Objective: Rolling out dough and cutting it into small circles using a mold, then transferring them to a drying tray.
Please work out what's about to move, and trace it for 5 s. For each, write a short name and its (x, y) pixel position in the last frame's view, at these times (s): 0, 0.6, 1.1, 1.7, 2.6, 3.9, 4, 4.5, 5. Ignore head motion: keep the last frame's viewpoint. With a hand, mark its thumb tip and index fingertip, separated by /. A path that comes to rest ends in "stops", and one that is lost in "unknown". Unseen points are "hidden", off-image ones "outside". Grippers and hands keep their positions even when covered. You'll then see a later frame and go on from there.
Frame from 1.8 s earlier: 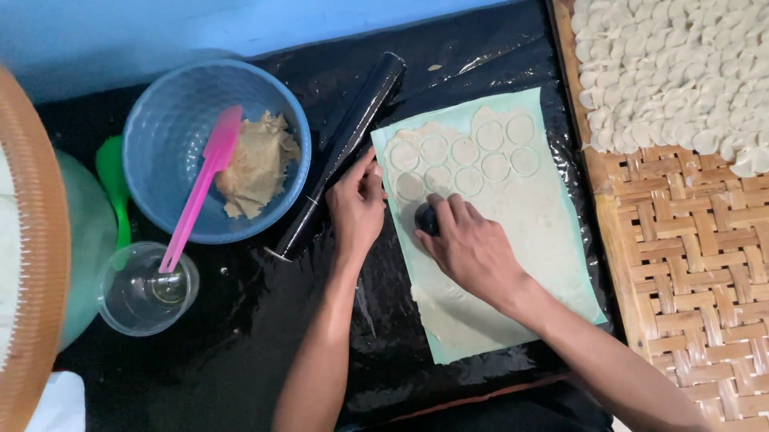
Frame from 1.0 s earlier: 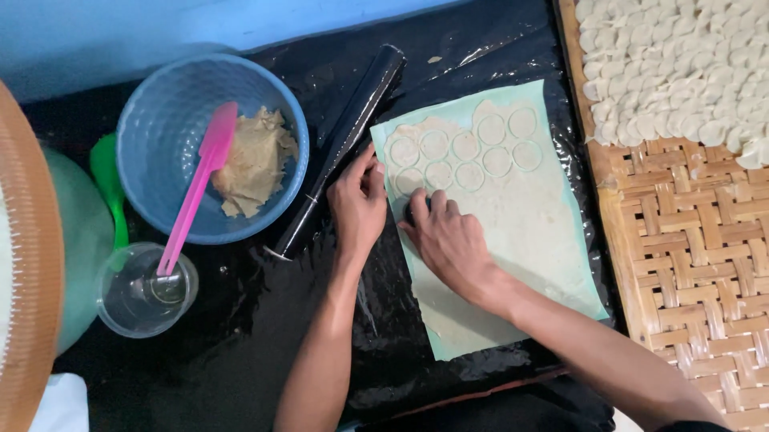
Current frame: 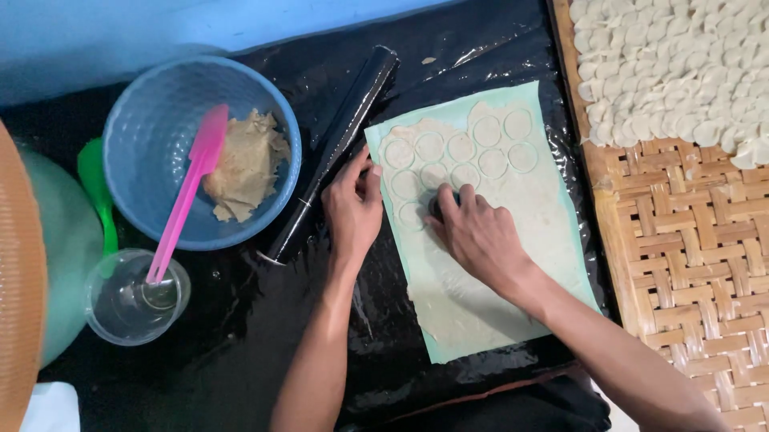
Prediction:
small black round dough mold: (442, 208) (473, 200) (474, 203) (498, 191) (503, 192) (533, 186) (535, 191) (536, 187) (541, 371)
left hand: (377, 170)/(368, 148) (374, 171)/(365, 144) (377, 171)/(368, 145) (376, 170)/(366, 141) (378, 172)/(368, 143) (380, 174)/(371, 149) (380, 175)/(372, 150) (379, 176)/(372, 151) (377, 169)/(371, 166)
right hand: (427, 221)/(450, 195) (458, 213)/(484, 190) (455, 211)/(487, 196) (482, 200)/(510, 183) (488, 199)/(520, 184) (519, 194)/(552, 187) (520, 193)/(555, 187) (530, 192)/(557, 185) (551, 385)/(552, 351)

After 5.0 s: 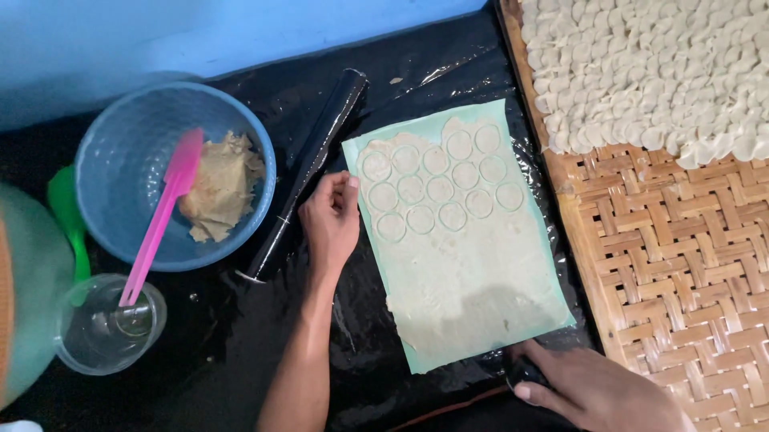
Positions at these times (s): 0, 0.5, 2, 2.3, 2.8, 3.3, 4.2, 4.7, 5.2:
small black round dough mold: (521, 371) (466, 298) (412, 218) (409, 216) (412, 215) (453, 212) (449, 212) (476, 200) (477, 202)
green plastic sheet with rolled dough: (457, 235) (445, 200) stops
left hand: (355, 180)/(350, 177) (341, 171)/(351, 161) (338, 171)/(344, 158) (342, 172)/(346, 160) (343, 171)/(346, 161) (346, 172)/(345, 158) (348, 173)/(347, 161) (349, 175)/(346, 161) (350, 185)/(347, 156)
right hand: (531, 383)/(531, 350) (457, 309)/(467, 284) (404, 233)/(422, 203) (395, 229)/(420, 210) (399, 228)/(424, 208) (441, 225)/(466, 198) (434, 222)/(463, 204) (466, 211)/(490, 187) (464, 207)/(493, 195)

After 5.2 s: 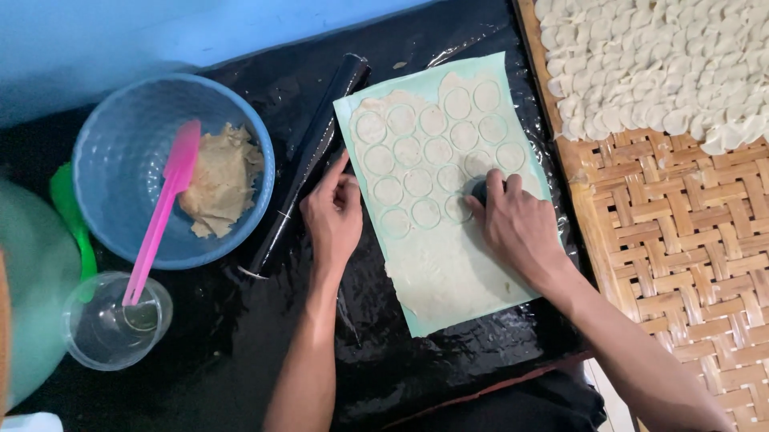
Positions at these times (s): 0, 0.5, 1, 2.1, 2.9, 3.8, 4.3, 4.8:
small black round dough mold: (483, 193) (528, 186) (520, 184) (554, 207) (440, 258) (386, 225) (398, 259) (399, 252)
green plastic sheet with rolled dough: (453, 194) (453, 194) (453, 194) (453, 194) (438, 172) (433, 169) stops
left hand: (351, 179)/(347, 148) (357, 184)/(346, 148) (360, 185)/(348, 148) (358, 183)/(347, 150) (345, 168)/(352, 174) (346, 172)/(346, 168) stops
right hand: (469, 199)/(500, 186) (514, 189)/(544, 168) (501, 189)/(539, 186) (542, 209)/(561, 199) (427, 270)/(449, 240) (376, 246)/(392, 212) (390, 277)/(408, 245) (385, 273)/(402, 242)

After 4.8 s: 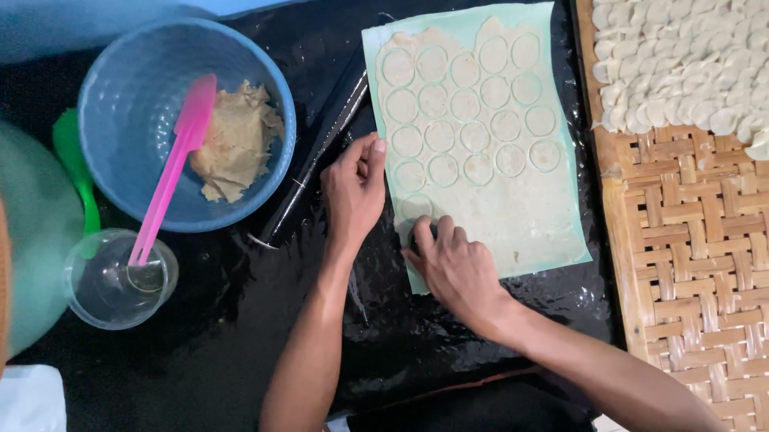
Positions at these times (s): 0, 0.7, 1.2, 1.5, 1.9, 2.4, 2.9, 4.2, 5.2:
small black round dough mold: (422, 236) (436, 272) (435, 267) (434, 266) (433, 271) (444, 204) (444, 200) (477, 198) (513, 197)
left hand: (383, 143)/(378, 137) (382, 146)/(378, 141) (384, 144)/(379, 138) (382, 143)/(378, 137) (380, 144)/(376, 138) (382, 144)/(377, 140) (379, 150)/(377, 150) stops
right hand: (406, 256)/(427, 226) (424, 288)/(448, 260) (421, 286)/(442, 255) (421, 285)/(441, 255) (421, 285)/(447, 256) (430, 217)/(457, 191) (429, 213)/(455, 190) (460, 212)/(489, 190) (495, 203)/(531, 194)

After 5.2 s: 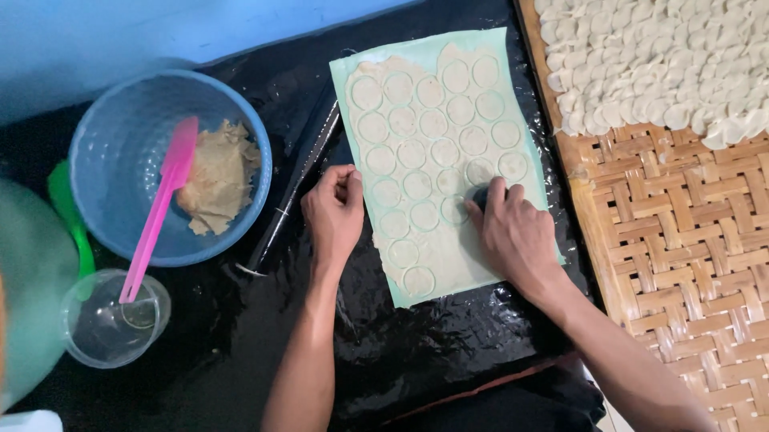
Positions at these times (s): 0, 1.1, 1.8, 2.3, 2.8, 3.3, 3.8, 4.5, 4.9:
small black round dough mold: (484, 199) (514, 202) (507, 202) (502, 287) (422, 226) (405, 217) (405, 217) (374, 225) (371, 223)
green plastic sheet with rolled dough: (446, 167) (446, 167) (446, 167) (428, 162) (421, 141) stops
left hand: (358, 173)/(356, 172) (345, 173)/(345, 173) (344, 173)/(344, 174) (337, 171)/(340, 171) (330, 166)/(320, 145) stops
right hand: (468, 207)/(501, 194) (504, 212)/(531, 187) (490, 208)/(519, 193) (491, 301)/(506, 271) (412, 242)/(431, 207) (395, 226)/(419, 202) (395, 230)/(413, 198) (361, 245)/(378, 217) (364, 240)/(382, 216)

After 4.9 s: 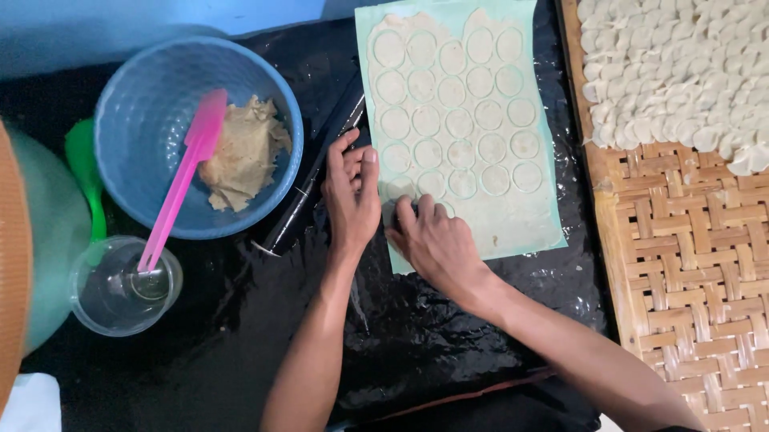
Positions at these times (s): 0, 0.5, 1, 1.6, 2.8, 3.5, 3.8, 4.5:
small black round dough mold: (400, 216) (476, 216) (476, 214) (474, 215) (511, 213) (545, 214) (543, 213) (462, 250)
left hand: (371, 154)/(360, 131) (372, 155)/(361, 135) (377, 155)/(367, 135) (379, 170)/(365, 135) stops
right hand: (391, 233)/(413, 210) (465, 228)/(489, 198) (459, 224)/(489, 211) (464, 224)/(488, 200) (496, 221)/(524, 206) (529, 224)/(557, 201) (525, 220)/(554, 204) (451, 264)/(473, 238)

